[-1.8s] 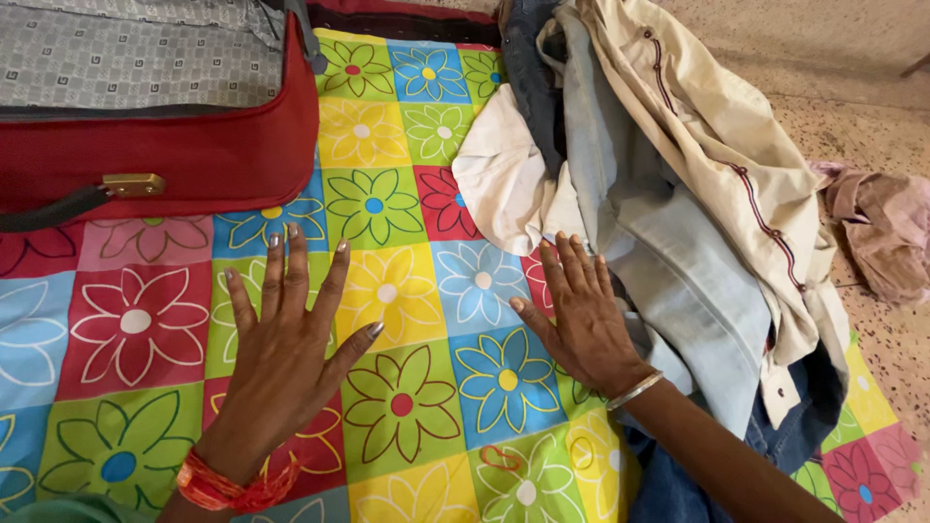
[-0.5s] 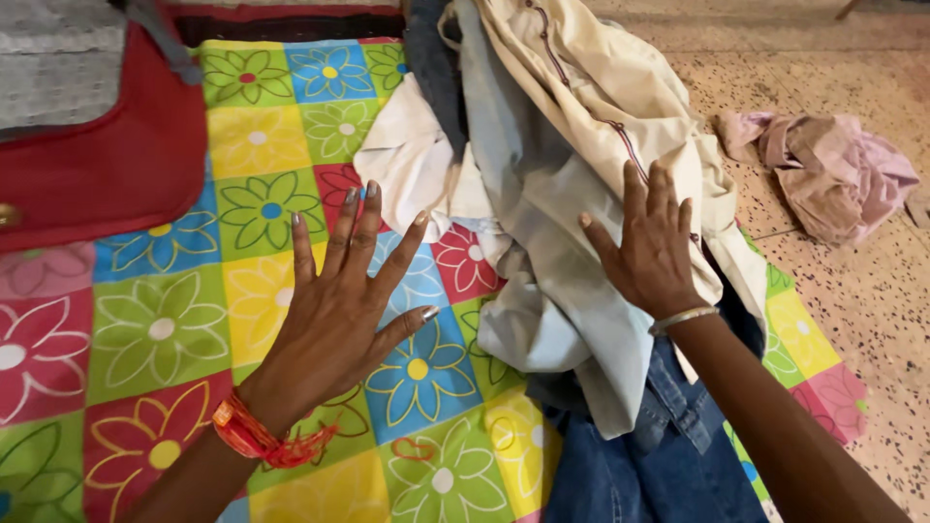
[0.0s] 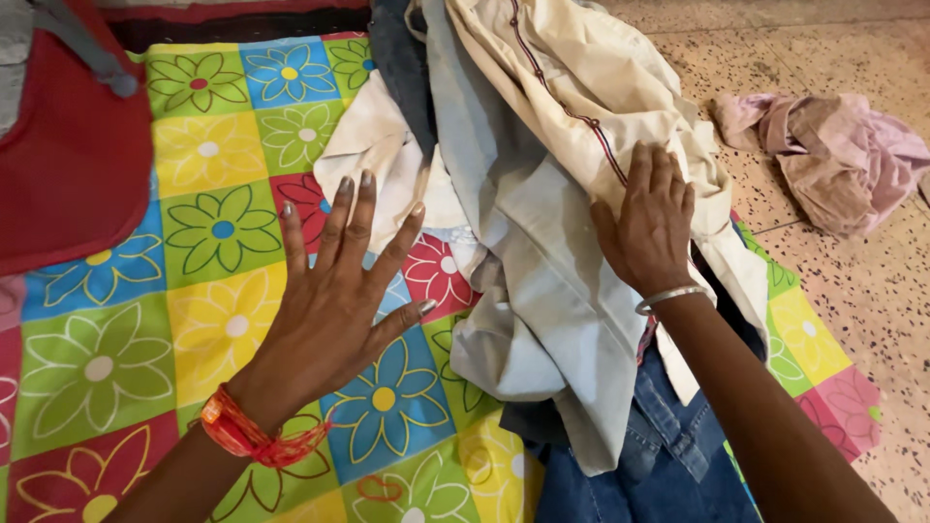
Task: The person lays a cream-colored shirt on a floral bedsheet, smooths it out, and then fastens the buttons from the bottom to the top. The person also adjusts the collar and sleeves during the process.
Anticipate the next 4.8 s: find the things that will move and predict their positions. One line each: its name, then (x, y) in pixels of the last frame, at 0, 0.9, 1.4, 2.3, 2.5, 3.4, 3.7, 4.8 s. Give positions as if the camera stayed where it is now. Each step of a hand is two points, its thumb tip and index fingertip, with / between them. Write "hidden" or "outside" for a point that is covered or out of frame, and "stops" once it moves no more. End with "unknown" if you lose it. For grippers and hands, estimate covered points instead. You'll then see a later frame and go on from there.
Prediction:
cream button-up shirt: (610, 123) (571, 225) (573, 310) (492, 291) (500, 281) (246, 379) (239, 377) (266, 271)
light blue faded jeans: (538, 254) (538, 254) (538, 254) (538, 254) (538, 254) (538, 254) (538, 254) (639, 154)
white garment: (378, 163) (378, 163) (378, 163) (378, 163) (378, 163) (378, 163) (378, 163) (466, 144)
left hand: (422, 310)/(415, 212) (399, 369)/(383, 259) (365, 403)/(392, 358) (292, 370)/(268, 307) (334, 343)/(306, 310) outside (207, 402)/(206, 392) (303, 283)/(280, 271)
right hand: (594, 204)/(642, 144) outside/(420, 519) outside (524, 325)/(520, 305) (501, 344)/(512, 334) (407, 409)/(398, 290) (376, 419)/(358, 326) (594, 204)/(571, 187)

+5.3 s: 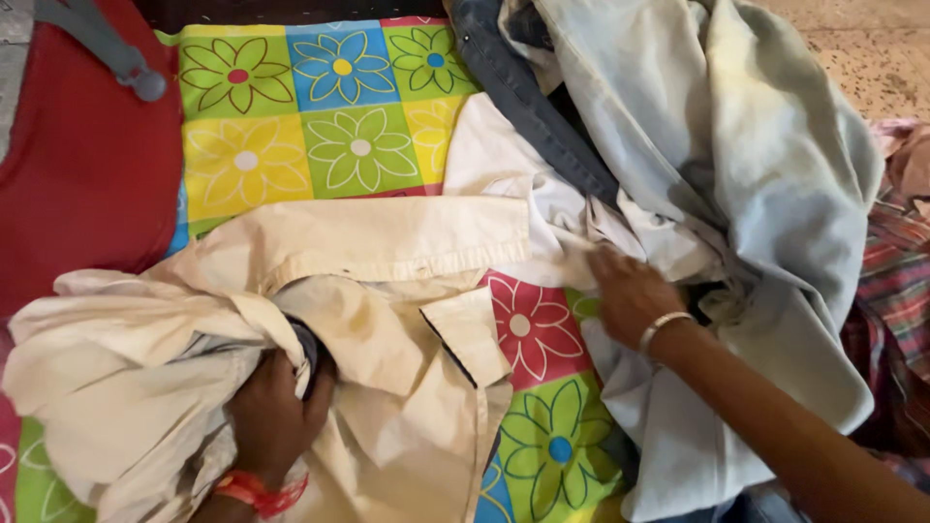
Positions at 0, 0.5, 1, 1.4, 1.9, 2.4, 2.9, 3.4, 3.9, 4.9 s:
cream button-up shirt: (291, 356) (310, 369) (278, 356) (281, 350) (281, 372) (275, 387) (292, 333) (322, 306) (295, 369) (261, 505)
light blue faded jeans: (756, 218) (751, 225) (751, 225) (741, 197) (785, 252) (770, 263) (754, 218) (751, 247) (767, 275) (742, 223)
white garment: (545, 196) (535, 206) (535, 206) (586, 169) (590, 231) (590, 231) (576, 158) (595, 168) (581, 208) (581, 208)
left hand: (332, 366)/(300, 342) (338, 374)/(307, 356) (326, 381)/(290, 345) (330, 380)/(292, 338) (331, 370)/(296, 345) (332, 371)/(295, 352) (322, 344)/(282, 306) (382, 315)/(347, 279) (348, 341)/(323, 308) outside
right hand: (606, 305)/(599, 261) (489, 256)/(475, 197) (443, 271)/(425, 250) (614, 235)/(615, 231) (667, 489)/(654, 443) (625, 454)/(614, 421) (632, 231)/(612, 197) (642, 246)/(627, 212) (710, 455)/(687, 411) (536, 522)/(515, 508)

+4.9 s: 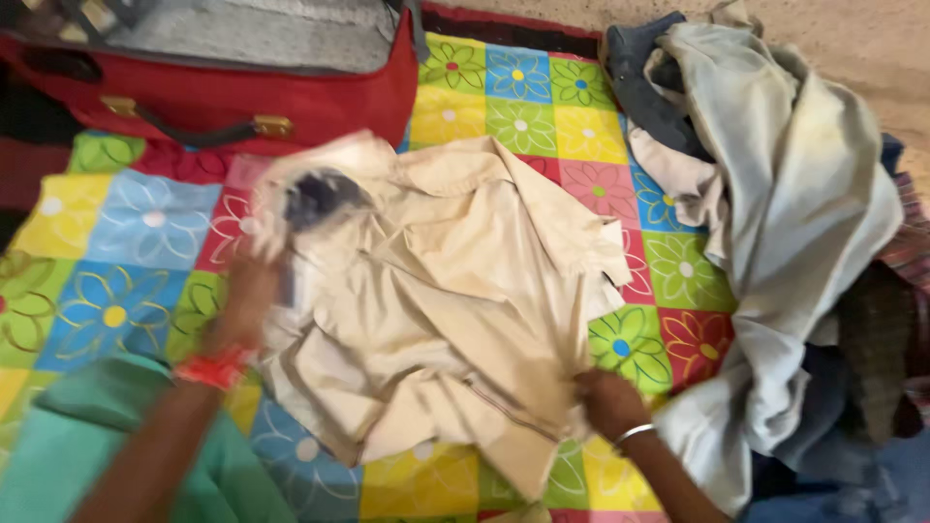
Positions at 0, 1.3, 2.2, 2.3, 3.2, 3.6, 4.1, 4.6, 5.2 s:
cream button-up shirt: (436, 298) (449, 313) (428, 314) (426, 317) (518, 293) (540, 302) (485, 302) (509, 294) (436, 326)
left hand: (236, 208)/(250, 214) (369, 351)/(368, 347) (319, 312)/(313, 302) (322, 310)/(316, 298) (454, 220)/(489, 204) (478, 327)/(481, 285) (347, 291)/(303, 225) (397, 323)/(383, 264) (273, 213)/(302, 218)
right hand: (592, 399)/(577, 387) (520, 410)/(517, 395) (520, 314)/(540, 292) (520, 323)/(537, 302) (568, 302)/(598, 241) (476, 412)/(487, 333) (578, 302)/(602, 242) (573, 282)/(592, 215) (621, 392)/(599, 371)

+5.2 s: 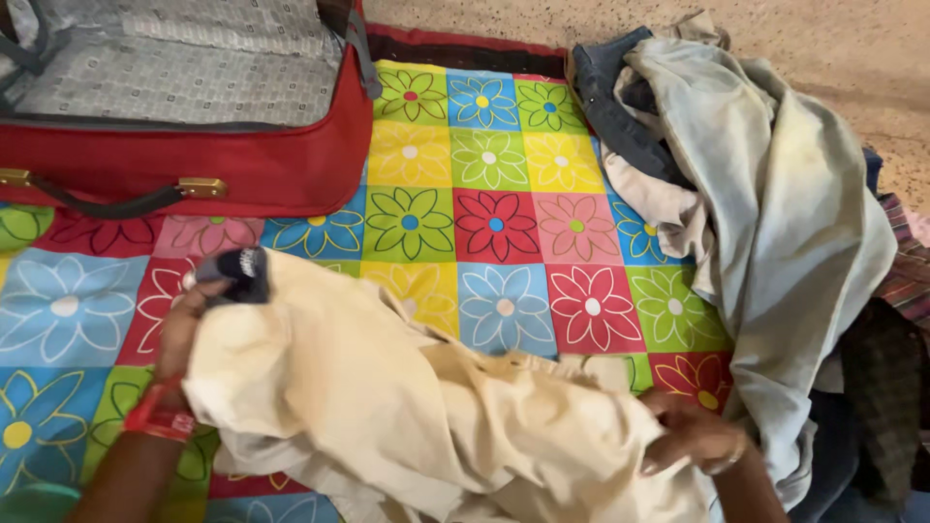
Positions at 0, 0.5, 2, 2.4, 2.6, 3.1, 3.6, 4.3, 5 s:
cream button-up shirt: (429, 407) (476, 399) (451, 368) (437, 359) (515, 289) (518, 281) (520, 314) (546, 322) (581, 309)
left hand: (231, 292)/(267, 291) (309, 317)/(311, 296) (339, 351)/(303, 309) (410, 287)/(397, 235) (511, 165)/(499, 96) (423, 316)/(416, 301) (349, 400)/(355, 393) outside/(470, 510) (515, 362)/(513, 344)
right hand: (642, 463)/(615, 436) (536, 489)/(529, 436) (594, 381)/(632, 298) (526, 438)/(529, 373) (558, 389)/(573, 341) (553, 392)/(578, 360) (673, 416)/(689, 387) (517, 441)/(512, 420) (664, 391)/(713, 364)

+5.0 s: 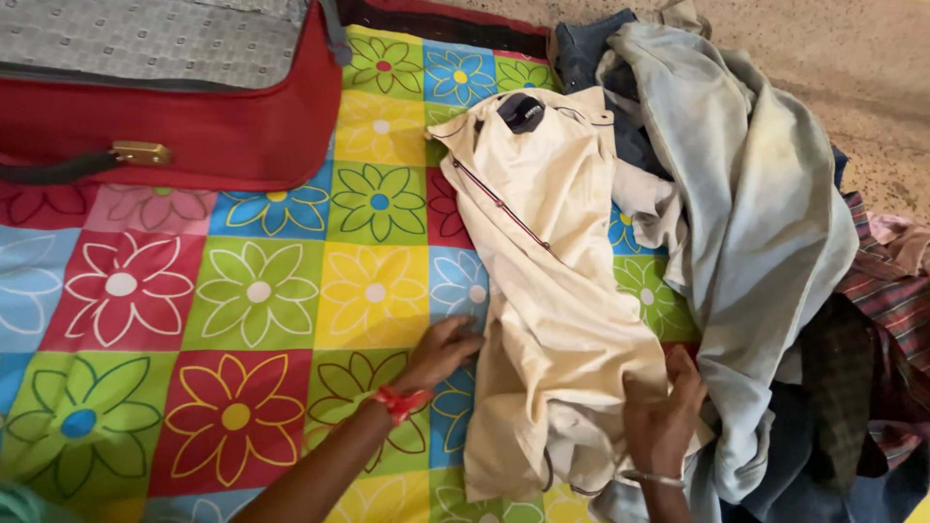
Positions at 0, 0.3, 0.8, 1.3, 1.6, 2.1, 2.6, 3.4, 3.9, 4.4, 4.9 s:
cream button-up shirt: (552, 291) (561, 290) (606, 306) (616, 286) (611, 303) (585, 295) (537, 265) (515, 290) (452, 304) (442, 280) (333, 230)
left hand: (482, 342)/(481, 323) (486, 341)/(492, 324) (512, 287)/(481, 263) (596, 156)/(616, 128) (535, 266)/(520, 245) (528, 210)/(523, 207) (436, 126)/(436, 133) (407, 298)/(399, 292) (309, 242)/(296, 242) (316, 306)/(308, 290) (196, 285)/(175, 259)
right hand: (630, 375)/(678, 350) (522, 396)/(536, 341) (751, 389)/(742, 359) (723, 411)/(712, 386) (703, 408)/(687, 381) (613, 408)/(623, 387) (644, 385)/(653, 374) (643, 411)/(645, 389) (513, 441)/(512, 421) (411, 473)/(405, 418) (477, 411)/(481, 377)

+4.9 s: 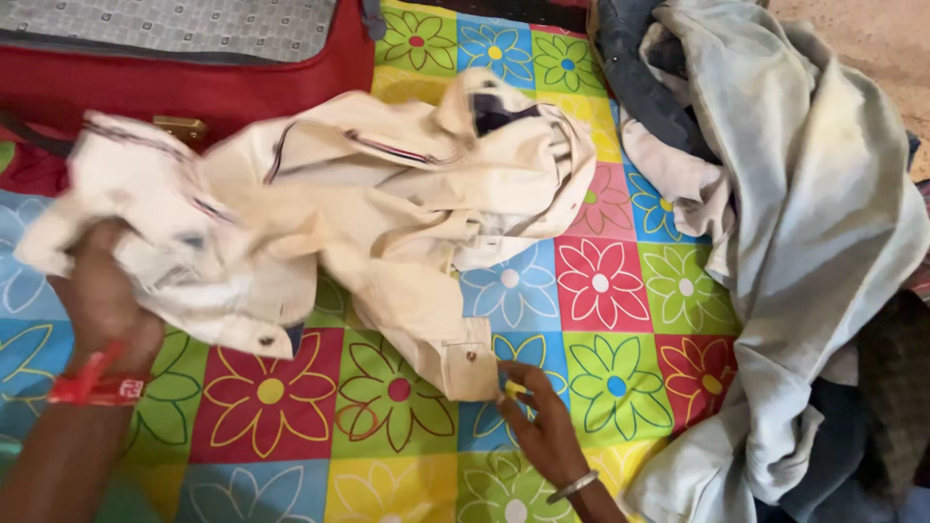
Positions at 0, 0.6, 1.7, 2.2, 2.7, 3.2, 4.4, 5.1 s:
cream button-up shirt: (356, 211) (386, 213) (490, 282) (493, 296) (479, 298) (465, 313) (465, 264) (474, 265)
left hand: (223, 263)/(203, 238) (265, 296)/(243, 259) (273, 374)/(247, 291) (330, 404)/(307, 351) (304, 417)/(304, 375) (315, 376)/(326, 365) (403, 93)/(366, 63) (335, 383)/(318, 323)
right hand: (498, 397)/(503, 363) (376, 335)/(415, 265) (526, 445)/(527, 400) (387, 495)/(395, 441) (505, 503)/(519, 501) (410, 445)/(416, 406) (540, 176)/(554, 137) (534, 411)/(534, 369)

